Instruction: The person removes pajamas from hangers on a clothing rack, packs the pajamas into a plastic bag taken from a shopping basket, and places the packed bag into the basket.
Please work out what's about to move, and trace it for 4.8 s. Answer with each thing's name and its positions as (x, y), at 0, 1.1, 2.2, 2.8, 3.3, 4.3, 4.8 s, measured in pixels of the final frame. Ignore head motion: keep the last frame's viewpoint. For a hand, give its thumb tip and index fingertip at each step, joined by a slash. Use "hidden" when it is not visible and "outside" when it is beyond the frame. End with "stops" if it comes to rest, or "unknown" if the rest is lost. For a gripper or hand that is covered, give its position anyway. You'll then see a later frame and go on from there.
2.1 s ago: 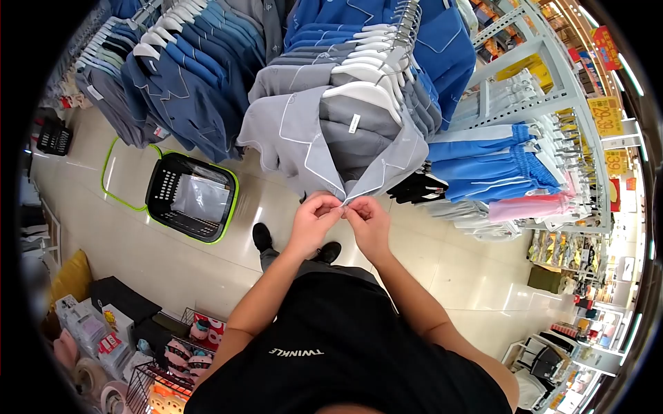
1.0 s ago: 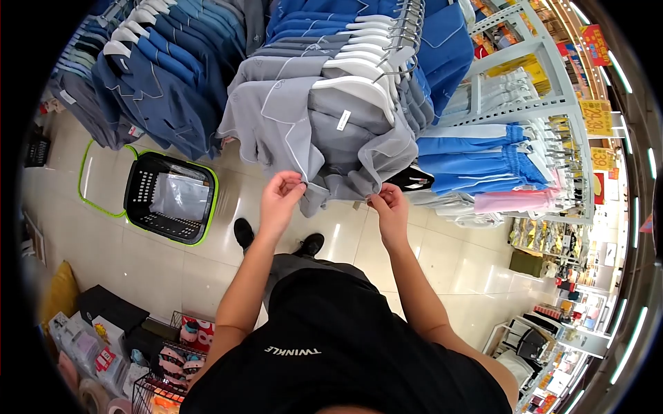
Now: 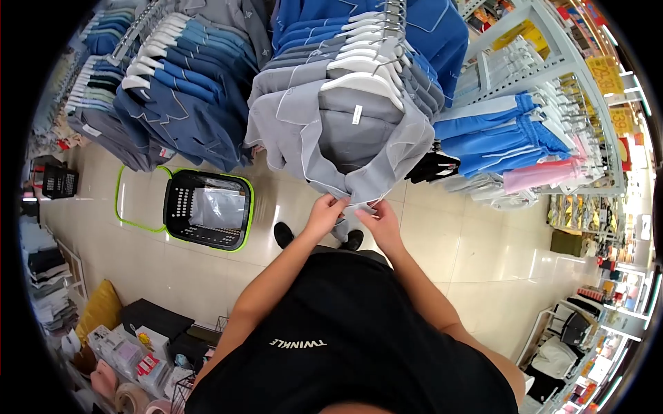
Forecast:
left hand: (347, 198)/(346, 204) (347, 198)/(344, 199) (353, 209)/(355, 201) (371, 218)/(357, 221) (362, 212)/(353, 210) (362, 215)/(358, 203) (347, 216)/(344, 205)
right hand: (359, 211)/(365, 201) (365, 207)/(370, 202) (397, 193)/(386, 179) (402, 186)/(397, 181) (365, 205)/(364, 206) (366, 214)/(370, 201) (353, 212)/(356, 199)

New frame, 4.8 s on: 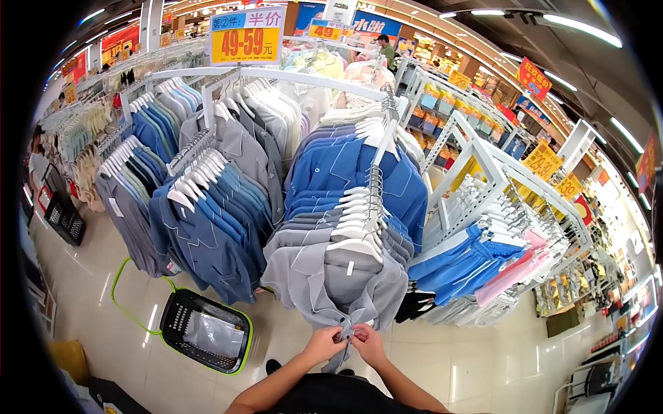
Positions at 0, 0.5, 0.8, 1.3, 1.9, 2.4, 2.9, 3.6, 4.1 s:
gray pajama shirt: (337, 287) (329, 285) (327, 286) (320, 289) (324, 288) (339, 285) (341, 293) (341, 293) (332, 289)
left hand: (346, 341)/(343, 333) (323, 338)/(321, 329) (299, 325)/(301, 322) (287, 324)/(288, 318) (304, 339)/(304, 332) (340, 337)/(334, 330) (348, 344)/(341, 334) (346, 354)/(343, 338) (261, 324)/(255, 320)
right hand: (350, 338)/(352, 329) (325, 336)/(332, 329) (332, 336)/(340, 332) (320, 329)/(327, 319) (317, 336)/(327, 331) (343, 344)/(342, 340) (359, 347)/(356, 348) (360, 346)/(357, 348) (388, 337)/(390, 333)

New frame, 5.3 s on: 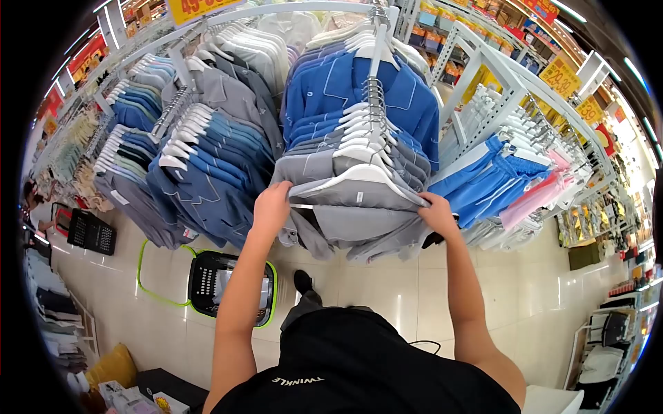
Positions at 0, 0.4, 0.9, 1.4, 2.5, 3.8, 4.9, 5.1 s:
gray pajama shirt: (354, 215) (355, 224) (351, 241) (343, 277) (309, 331) (280, 332) (284, 347) (281, 347)
left hand: (284, 196)/(290, 186) (279, 203)/(289, 194) (283, 226)/(290, 215) (304, 269)/(303, 264) (262, 332)/(258, 326) (118, 394)/(109, 387) (185, 362)/(179, 350) (217, 353)/(215, 345)
right hand: (422, 209)/(420, 196) (430, 212)/(424, 200) (429, 215)/(421, 205) (382, 265)/(380, 258) (348, 334)/(349, 324) (483, 404)/(487, 405) (368, 386)/(375, 371) (304, 391)/(309, 382)

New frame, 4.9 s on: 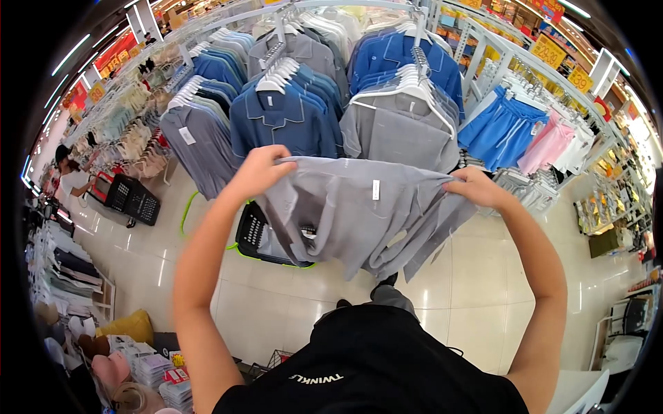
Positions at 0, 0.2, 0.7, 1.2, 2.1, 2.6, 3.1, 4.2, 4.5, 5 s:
gray pajama shirt: (363, 209) (356, 215) (356, 191) (326, 152) (343, 196) (374, 128) (398, 108) (384, 142) (389, 133) (380, 152)
gray pajama pants: (407, 140) (407, 140) (407, 140) (407, 140) (407, 139) (421, 126) (427, 115) (412, 127) (415, 118) (405, 127)
left hand: (293, 166)/(286, 163) (330, 156)/(326, 156) (342, 161)/(358, 137) (386, 162)/(396, 166) (369, 148)/(376, 151) (394, 109)/(391, 103) (426, 109)/(427, 92) (412, 133)/(413, 124) (414, 123)/(409, 120) (404, 134)/(393, 120)
right hand: (447, 189)/(448, 187) (401, 184)/(400, 193) (365, 156)/(361, 151) (313, 70)/(317, 67) (437, 153)/(436, 152) (443, 133)/(449, 133) (435, 119)/(434, 121) (415, 138)/(413, 136) (427, 128)/(426, 121) (421, 131)/(421, 131)

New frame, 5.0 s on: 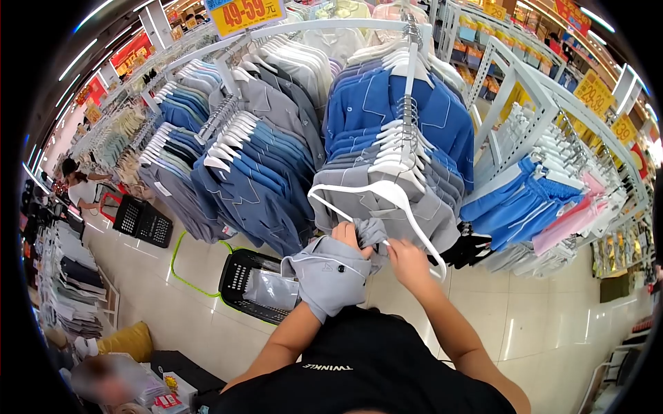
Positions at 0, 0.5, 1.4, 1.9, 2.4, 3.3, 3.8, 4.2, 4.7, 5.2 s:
gray pajama shirt: (329, 276) (325, 282) (255, 340) (223, 383) (220, 390) outside (278, 379) (271, 389) (247, 399) (232, 399)
gray pajama pants: (370, 238) (367, 221) (282, 295) (267, 352) (256, 384) (332, 402) outside outside (239, 381) (241, 380)
white plastic hanger: (386, 191) (397, 188) (403, 171) stops
left hand: (368, 247)/(355, 227) (349, 232)/(346, 228) (269, 295)/(277, 284) (260, 385)/(264, 382) (240, 369)/(239, 339) (324, 396)/(330, 376) (299, 349)/(304, 342) (309, 362)/(318, 353) (259, 361)/(265, 354) (261, 395)/(272, 393)
right hand: (391, 248)/(392, 245) (404, 240)/(406, 237) (356, 292)/(355, 287) (295, 338)/(296, 323) (267, 400)/(258, 381) (324, 401)/(342, 378) outside (216, 413)/(203, 380) (290, 407)/(294, 393) (258, 374)/(252, 376)

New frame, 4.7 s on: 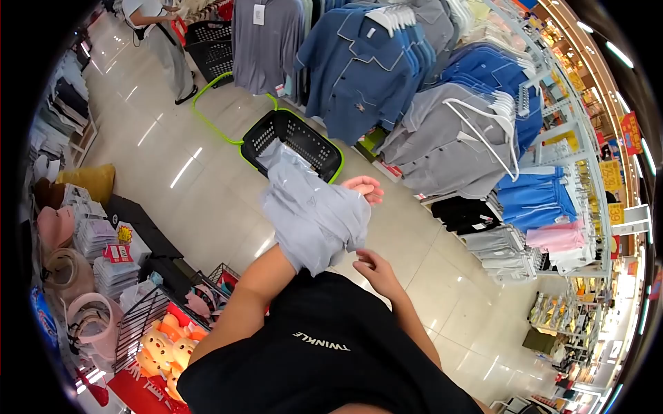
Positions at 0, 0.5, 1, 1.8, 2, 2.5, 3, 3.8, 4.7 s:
gray pajama shirt: (306, 243) (296, 235) (260, 206) (275, 187) (279, 187) (280, 180) (275, 164) (288, 194) (436, 266)
gray pajama pants: (316, 212) (307, 210) (259, 188) (257, 189) (258, 190) (258, 181) (251, 177) (283, 176) (443, 247)
translucent printed plastic bag: (282, 155) (282, 155) (282, 155) (277, 155) (279, 160) (282, 164) (276, 139) (402, 69) (570, 255)
left hand: (372, 187)/(377, 184) (385, 219)/(394, 221) (329, 188)/(340, 193) (291, 169)/(308, 174) (287, 166)/(304, 172) (283, 159)/(300, 169) (280, 168)/(294, 168) (323, 138)/(348, 148) (478, 254)/(480, 239)
right hand: (356, 265)/(359, 250) (324, 217)/(307, 220) (319, 196)/(311, 198) (294, 183)/(296, 180) (292, 188)/(293, 186) (302, 192)/(303, 192) (299, 163)/(300, 163) (517, 83)/(497, 59) (610, 276)/(613, 257)

